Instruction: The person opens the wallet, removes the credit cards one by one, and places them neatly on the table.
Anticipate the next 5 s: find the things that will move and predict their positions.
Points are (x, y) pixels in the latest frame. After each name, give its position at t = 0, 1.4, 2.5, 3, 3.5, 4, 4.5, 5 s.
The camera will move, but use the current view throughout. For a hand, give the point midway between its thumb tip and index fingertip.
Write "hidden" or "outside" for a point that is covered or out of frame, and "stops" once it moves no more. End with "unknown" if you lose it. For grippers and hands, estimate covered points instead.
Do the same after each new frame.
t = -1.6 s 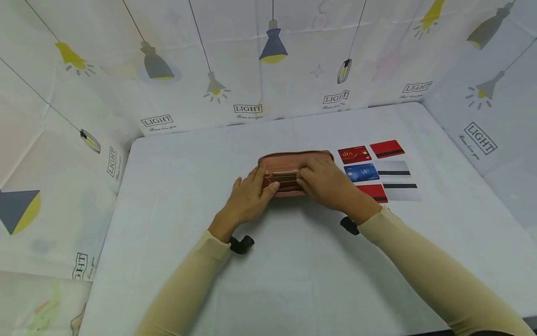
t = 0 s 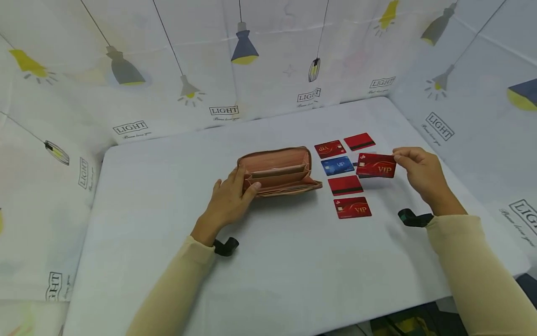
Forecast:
red VIP card: (376, 166) (386, 200) stops
right hand: (398, 154) (402, 188) (337, 168) (309, 182) (305, 191) (301, 187) (294, 185) (298, 193)

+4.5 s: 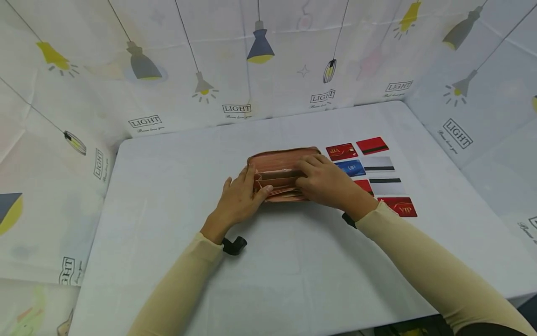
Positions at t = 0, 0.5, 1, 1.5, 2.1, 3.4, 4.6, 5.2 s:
blue VIP card: hidden hidden hidden hidden (305, 187) (385, 198) (380, 237) (379, 238)
right hand: (305, 187) (308, 195) (311, 192) (314, 192) (318, 184) (394, 186) (377, 222) (376, 223)

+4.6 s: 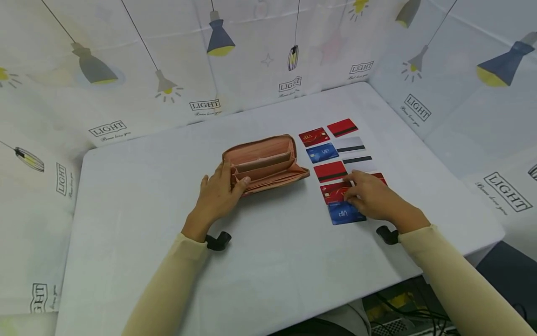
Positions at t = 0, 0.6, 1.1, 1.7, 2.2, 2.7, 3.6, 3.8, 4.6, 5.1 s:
right hand: (351, 201) (350, 202) (348, 193) (333, 178) (301, 175) (283, 181) (281, 183) (280, 184) (280, 180) (284, 172)

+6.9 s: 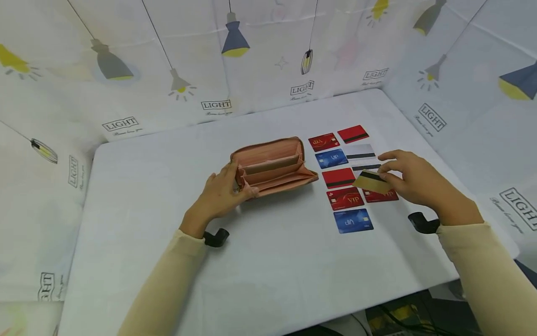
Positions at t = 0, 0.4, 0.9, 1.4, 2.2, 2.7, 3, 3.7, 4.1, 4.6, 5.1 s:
gold card with black stripe: (373, 182) (393, 200) (397, 213) (395, 214) (397, 219) stops
right hand: (383, 177) (397, 193) (400, 204) (392, 205) (392, 192) (392, 191) (376, 176) unknown

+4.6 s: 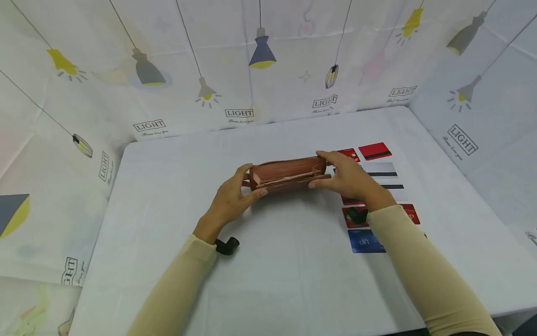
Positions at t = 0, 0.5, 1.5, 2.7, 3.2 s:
brown zip wallet: (288, 175) (287, 180) (286, 180) (277, 178) (276, 178)
left hand: (267, 177) (266, 179) (259, 174) (253, 167) (251, 169)
right hand: (318, 169) (317, 173) (318, 163) (305, 159) (305, 162)

